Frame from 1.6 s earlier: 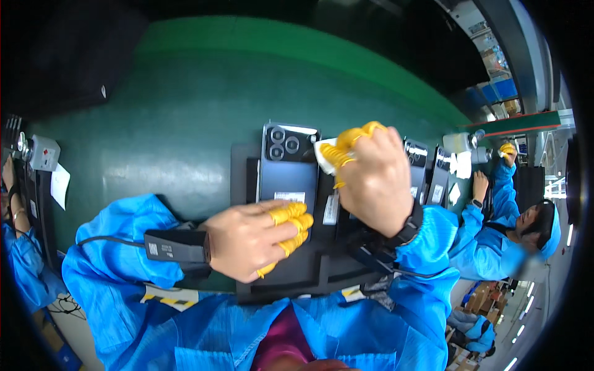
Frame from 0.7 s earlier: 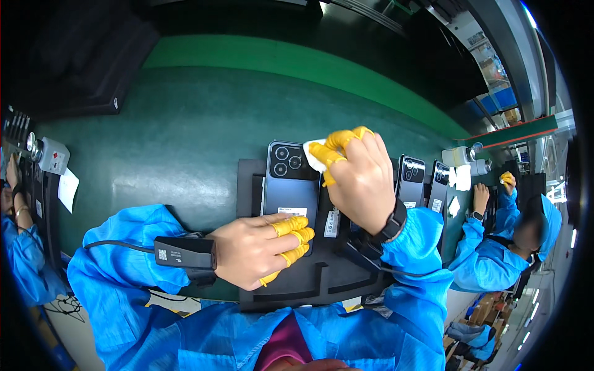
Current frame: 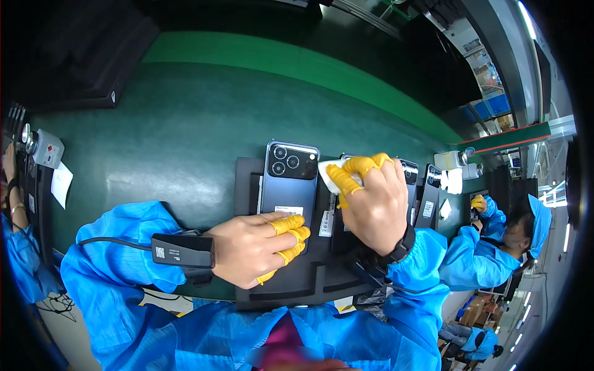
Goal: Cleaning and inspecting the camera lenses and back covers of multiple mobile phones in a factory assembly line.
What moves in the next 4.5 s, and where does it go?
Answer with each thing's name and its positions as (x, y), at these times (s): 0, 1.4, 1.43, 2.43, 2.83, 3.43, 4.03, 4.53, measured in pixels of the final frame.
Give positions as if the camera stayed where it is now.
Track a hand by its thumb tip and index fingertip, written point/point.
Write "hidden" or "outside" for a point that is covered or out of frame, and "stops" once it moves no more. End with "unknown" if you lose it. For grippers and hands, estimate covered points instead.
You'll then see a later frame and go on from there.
white cleaning wipe: (329, 174) (484, 1) outside hidden hidden hidden hidden hidden
black foam tray: (327, 252) (327, 252) (327, 252) (350, 236) (329, 243) stops
dark blue phone: (289, 193) (289, 193) (289, 193) (267, 192) (223, 201) (224, 206) stops
dark grey phone: (345, 199) (345, 199) (345, 199) (337, 198) (301, 209) stops
dark blue phone: (407, 190) (407, 190) (407, 190) (391, 196) (366, 206) hidden hidden hidden
dark grey phone: (430, 197) (430, 197) (430, 197) (423, 199) (409, 210) stops
left hand: (269, 266)/(302, 247) (274, 250)/(301, 241) (274, 250)/(302, 240) (253, 294)/(274, 275) (218, 286)/(217, 256) (304, 298)/(313, 257) (310, 299)/(316, 259) (309, 298)/(312, 257)
right hand: (344, 190)/(341, 178) (488, 5)/outside (495, 11)/(491, 1) (430, 248)/(433, 248) (422, 259)/(430, 252) (347, 174)/(345, 167) (338, 169)/(343, 163) (326, 182)/(337, 172)

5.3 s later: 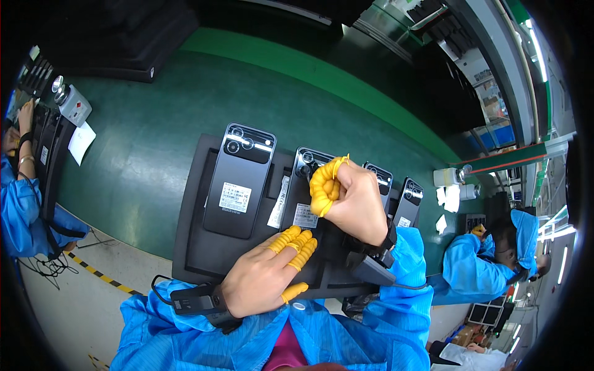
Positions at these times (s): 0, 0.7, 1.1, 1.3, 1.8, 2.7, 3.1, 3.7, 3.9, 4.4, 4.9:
clear protective film: hidden (311, 204) (328, 238) (328, 245) (328, 253) (321, 285) (322, 278) (326, 263) (329, 265) (313, 274) (327, 277)
left hand: (305, 287)/(311, 245) (301, 287)/(306, 248) (295, 282)/(309, 243) (293, 284)/(307, 246) (286, 285)/(302, 256) (306, 291)/(318, 259) (309, 287)/(320, 249) (306, 264)/(302, 224) (308, 267)/(308, 227) (309, 275)/(320, 235) (320, 276)/(330, 243)
right hand: (311, 202)/(316, 188) (324, 229)/(329, 219) (347, 255)/(352, 247) (350, 260)/(353, 255) (349, 266)/(353, 257) (335, 279)/(343, 275) (332, 277)/(342, 273) (322, 282)/(339, 268) (331, 273)/(348, 256) (316, 278)/(329, 262) (326, 286)/(338, 270)

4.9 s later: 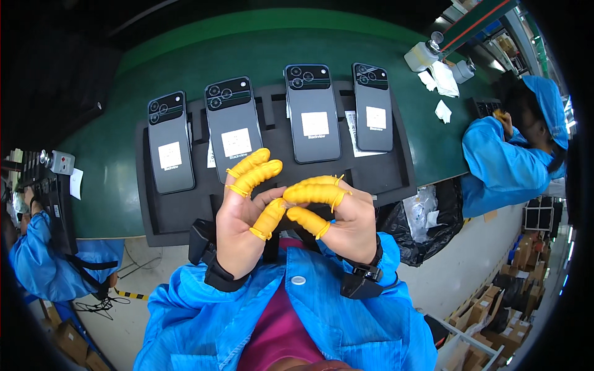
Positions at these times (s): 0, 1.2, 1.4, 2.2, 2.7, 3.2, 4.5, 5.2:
clear protective film: (287, 203) (413, 213) hidden hidden hidden hidden hidden hidden
white cleaning wipe: (427, 81) (427, 81) (427, 81) (426, 83) (419, 94) (410, 91) (342, 79) (228, 115)
left hand: (281, 205)/(272, 163) (172, 207)/(166, 176) (174, 206)/(170, 175) (201, 219)/(197, 186) (207, 217)/(205, 189) (209, 216)/(204, 189) (249, 229)/(243, 184) (268, 235)/(261, 188)
right hand: (294, 215)/(292, 191) (412, 210)/(415, 205) (423, 210)/(427, 203) (427, 90)/(426, 85) (441, 98)/(423, 86) (412, 93)/(415, 79) (365, 89)/(345, 68) (256, 149)/(246, 134)

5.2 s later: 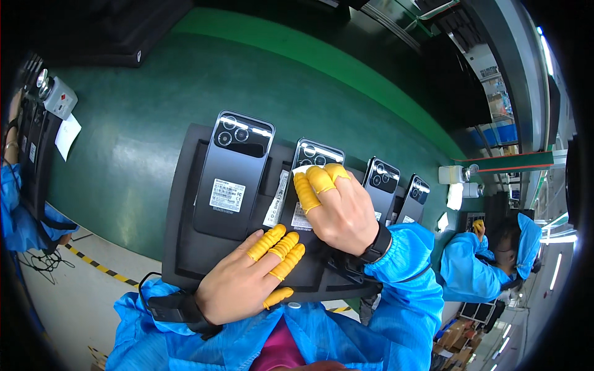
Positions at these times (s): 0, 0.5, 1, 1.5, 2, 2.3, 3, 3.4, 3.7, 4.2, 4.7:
white cleaning wipe: (303, 173) (355, 185) (310, 174) (320, 145) (327, 150) (337, 163) (290, 177) (360, 180) (375, 182) (424, 201) (283, 177)
left hand: (289, 293)/(300, 252) (284, 289)/(295, 248) (286, 292)/(297, 248) (288, 291)/(298, 248) (286, 291)/(297, 248) (283, 289)/(295, 246) (285, 290)/(296, 246) (283, 287)/(295, 244) (283, 288)/(295, 243) (268, 281)/(281, 240) (284, 288)/(297, 246)
right hand: (310, 215)/(308, 197) (363, 197)/(364, 185) (322, 203)/(313, 185) (345, 151)/(328, 136) (349, 152)/(336, 141) (355, 172)/(352, 164) (303, 201)/(304, 185) (371, 190)/(375, 189) (391, 193)/(387, 178) (435, 216)/(440, 206) (310, 198)/(304, 190)

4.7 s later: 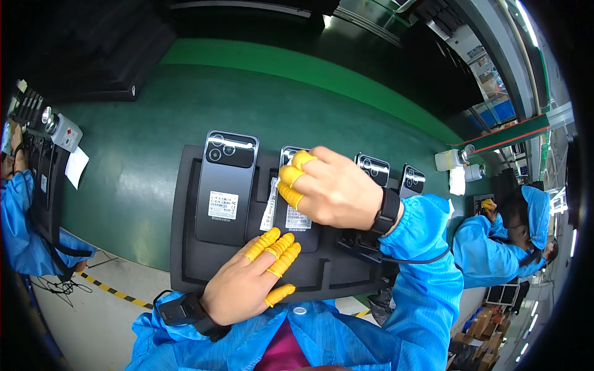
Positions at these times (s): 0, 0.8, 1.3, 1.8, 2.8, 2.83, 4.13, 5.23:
black foam tray: (323, 237) (323, 237) (323, 237) (323, 237) (323, 237) (323, 237) (323, 237) (308, 230)
dark blue phone: (226, 188) (226, 188) (226, 188) (226, 188) (226, 188) (226, 188) (226, 188) (209, 183)
dark grey phone: (299, 200) (299, 200) (299, 200) (299, 200) (299, 200) (299, 200) (299, 200) (279, 193)
dark blue phone: (370, 185) (370, 185) (370, 185) (370, 185) (370, 185) (370, 185) (370, 185) (346, 195)
dark grey phone: (411, 188) (411, 188) (411, 188) (411, 188) (411, 188) (411, 188) (411, 188) (412, 211)
white cleaning wipe: (281, 185) (308, 128) (288, 185) (320, 190) (271, 176) (273, 177) (453, 172) (463, 206)
left hand: (289, 290)/(296, 248) (293, 294)/(300, 250) (293, 293)/(299, 250) (289, 294)/(298, 250) (294, 294)/(299, 251) (293, 294)/(299, 251) (276, 279)/(283, 240) (170, 223)/(155, 212)
right hand: (302, 201)/(295, 194) (330, 135)/(327, 131) (331, 224)/(317, 206) (337, 219)/(330, 198) (303, 204)/(305, 192) (306, 205)/(308, 194) (441, 177)/(443, 173) (403, 232)/(406, 225)

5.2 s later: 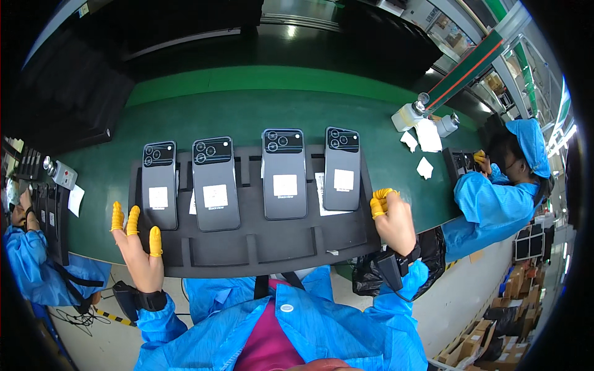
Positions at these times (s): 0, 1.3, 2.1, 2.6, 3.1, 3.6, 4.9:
dark blue phone: (160, 185) (166, 219) (108, 202) (117, 199) (126, 188) (132, 189) (148, 201)
dark blue phone: (284, 174) (285, 173) (285, 173) (285, 173) (285, 173) (285, 173) (282, 207)
dark grey phone: (342, 169) (358, 226) (381, 161) (397, 153) (374, 164) (340, 203) (346, 185)
left hand: (150, 232)/(137, 224) (190, 241)/(138, 177) (97, 211)/(81, 183) (79, 205)/(102, 186) (92, 198)/(124, 183) (124, 170)/(105, 149) (241, 136)/(209, 127)
right hand: (374, 202)/(378, 195) (338, 241)/(392, 172) (417, 146)/(396, 136) (409, 147)/(379, 146) (378, 148)/(406, 118) (331, 179)/(353, 150) (267, 174)/(289, 142)

